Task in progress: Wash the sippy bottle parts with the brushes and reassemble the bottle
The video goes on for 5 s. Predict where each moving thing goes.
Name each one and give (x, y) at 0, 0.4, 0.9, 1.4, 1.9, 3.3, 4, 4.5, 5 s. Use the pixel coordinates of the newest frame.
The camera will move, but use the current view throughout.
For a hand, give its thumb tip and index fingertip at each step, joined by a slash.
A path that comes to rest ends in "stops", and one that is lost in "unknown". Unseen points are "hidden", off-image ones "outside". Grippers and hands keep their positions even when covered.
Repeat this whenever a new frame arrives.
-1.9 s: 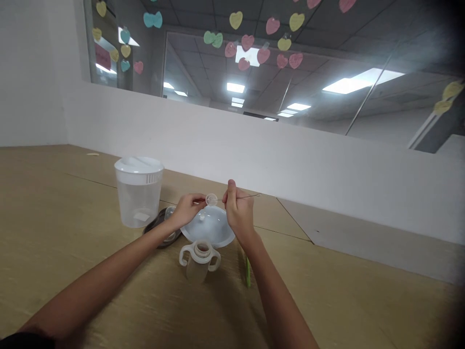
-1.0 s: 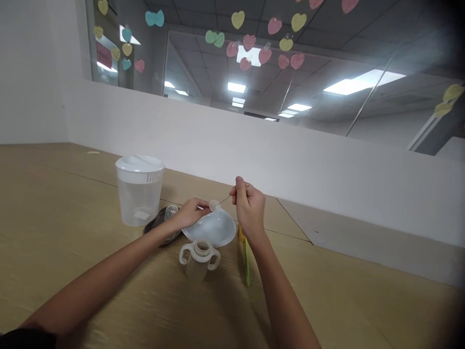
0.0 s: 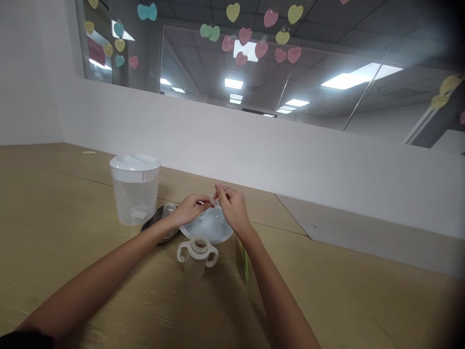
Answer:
thin wire straw brush: (219, 196) (216, 196) (216, 195) (217, 194) (218, 193) (219, 207) (200, 220) stops
clear silicone nipple with straw: (214, 200) (212, 201) (213, 194) (214, 192) (216, 195) (211, 220) (217, 192) (220, 201) (218, 205)
left hand: (213, 204)/(218, 206) (213, 205)/(216, 208) (216, 200)/(221, 200) (215, 198)/(218, 198) (215, 201)/(217, 202) (207, 221)/(209, 225) (212, 200)/(214, 198) (214, 213)/(216, 213) (215, 218)/(216, 218)
right hand: (217, 184)/(214, 200) (218, 186)/(217, 194) (215, 186)/(213, 190) (217, 189)/(215, 192) (223, 183)/(223, 189) (234, 195)/(232, 198) (229, 188)/(228, 199) (215, 201)/(216, 194) (213, 206)/(215, 199)

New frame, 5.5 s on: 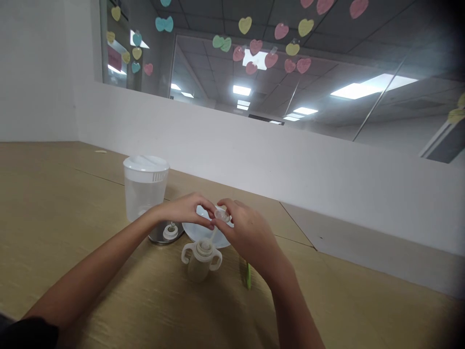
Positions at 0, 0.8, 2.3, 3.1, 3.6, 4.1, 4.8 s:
clear silicone nipple with straw: (222, 214) (209, 233) (219, 206) (210, 221) (206, 238) stops
white screw collar ring: (170, 232) (168, 230) (219, 211) (206, 230) (204, 248) stops
left hand: (213, 227)/(217, 223) (167, 225)/(170, 222) (217, 207)/(213, 207) (201, 259)/(199, 221) (202, 262)/(203, 231) (202, 261)/(200, 239) (200, 263)/(200, 232)
right hand: (218, 216)/(218, 211) (203, 229)/(213, 229) (211, 212)/(207, 194) (201, 234)/(203, 218) (208, 239)/(205, 237) (205, 236)/(210, 230) (210, 235)/(204, 228)

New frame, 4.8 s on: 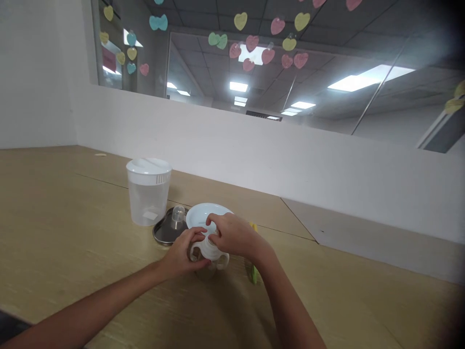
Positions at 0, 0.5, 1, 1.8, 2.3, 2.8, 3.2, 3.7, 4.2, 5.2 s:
clear dome bottle cap: (178, 216) (178, 216) (178, 214) (183, 202) (217, 231) (213, 240) stops
left hand: (207, 262)/(206, 232) (208, 262)/(204, 229) (182, 217)/(180, 203) (181, 208)/(176, 204) (210, 263)/(206, 221) (209, 262)/(211, 236) (210, 263)/(210, 240) (210, 264)/(210, 240) (212, 264)/(211, 243) (210, 267)/(209, 244)
right hand: (215, 234)/(209, 228) (211, 249)/(206, 226) (203, 257)/(206, 224) (203, 231)/(203, 205) (212, 241)/(207, 223) (214, 254)/(209, 234) (213, 255)/(209, 231) (213, 257)/(208, 234) stops

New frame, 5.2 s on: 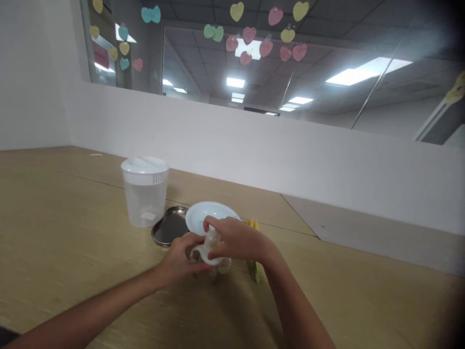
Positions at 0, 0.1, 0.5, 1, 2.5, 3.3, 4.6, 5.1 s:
clear silicone nipple with straw: hidden hidden hidden (214, 244) (213, 238) (221, 229) (235, 198) (236, 191)
white screw collar ring: (211, 255) (212, 255) (212, 256) (212, 250) (211, 248) (218, 235) (229, 202) (227, 197)
clear dome bottle cap: (213, 240) (213, 240) (214, 240) (221, 226) hidden hidden (218, 218) (218, 218)
left hand: (212, 268)/(209, 244) (211, 268)/(210, 245) (211, 269)/(211, 244) (211, 270)/(212, 241) (210, 265)/(211, 239) (210, 265)/(212, 235) (212, 214)/(205, 218) (234, 207)/(239, 195)
right hand: (213, 257)/(207, 235) (211, 258)/(207, 235) (213, 254)/(210, 231) (215, 227)/(219, 221) (211, 244)/(215, 239) (229, 223)/(217, 230) (242, 200)/(234, 198) (234, 198)/(231, 192)

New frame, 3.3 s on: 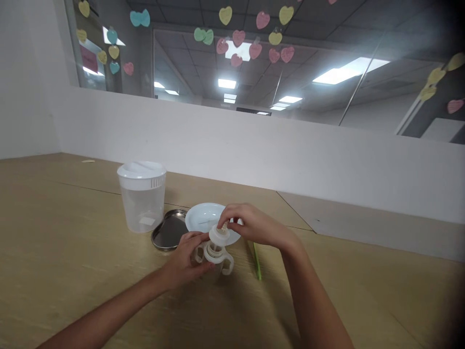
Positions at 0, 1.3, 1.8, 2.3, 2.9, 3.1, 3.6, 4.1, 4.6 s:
clear silicone nipple with straw: (222, 229) (234, 198) (235, 192) (236, 197) (228, 223) (225, 223) (221, 223) (222, 227) (222, 227)
white screw collar ring: (219, 236) (228, 204) (226, 201) (224, 200) (207, 226) (208, 231) stops
clear pitcher with white lid: (143, 196) (143, 196) (143, 196) (143, 196) (143, 196) (143, 196) (143, 196) (143, 196) (151, 188)
left hand: (212, 265)/(213, 236) (211, 215)/(205, 219) (233, 207)/(237, 194) (234, 209)/(240, 191) (207, 233)/(212, 221) (205, 238)/(212, 225) (205, 235)/(209, 217) (109, 157)/(110, 162) (131, 158)/(136, 169)
right hand: (230, 223)/(218, 230) (241, 199)/(233, 198) (233, 198)/(230, 192) (233, 197)/(229, 195) (234, 230)/(231, 227) (233, 230)/(228, 226) (226, 229)/(223, 221) (243, 195)/(243, 191) (241, 201)/(241, 201)

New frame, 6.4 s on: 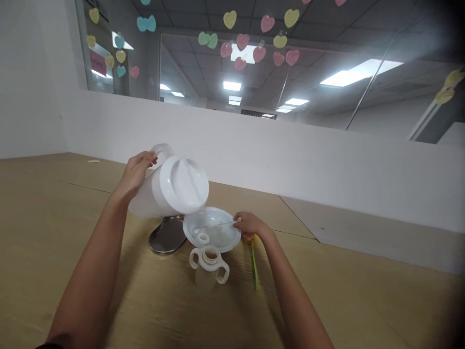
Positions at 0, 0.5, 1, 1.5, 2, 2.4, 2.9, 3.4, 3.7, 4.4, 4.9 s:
thin wire straw brush: (219, 224) (230, 222) (218, 224) (217, 225) (217, 224) (225, 215) (227, 215) (228, 216) (234, 213) (226, 219) (234, 208)
clear pitcher with white lid: (173, 201) (181, 210) (159, 198) (146, 191) (148, 196) (146, 198) (140, 199) (146, 199) stops
right hand: (236, 226)/(234, 222) (236, 225)/(235, 221) (237, 223)/(234, 221) (235, 224)/(234, 223) (236, 220)/(236, 221) (241, 196)/(239, 195) (238, 199)/(234, 193) (239, 197)/(236, 192) (247, 196)/(243, 191) (232, 203)/(228, 201) (242, 191)/(238, 193)

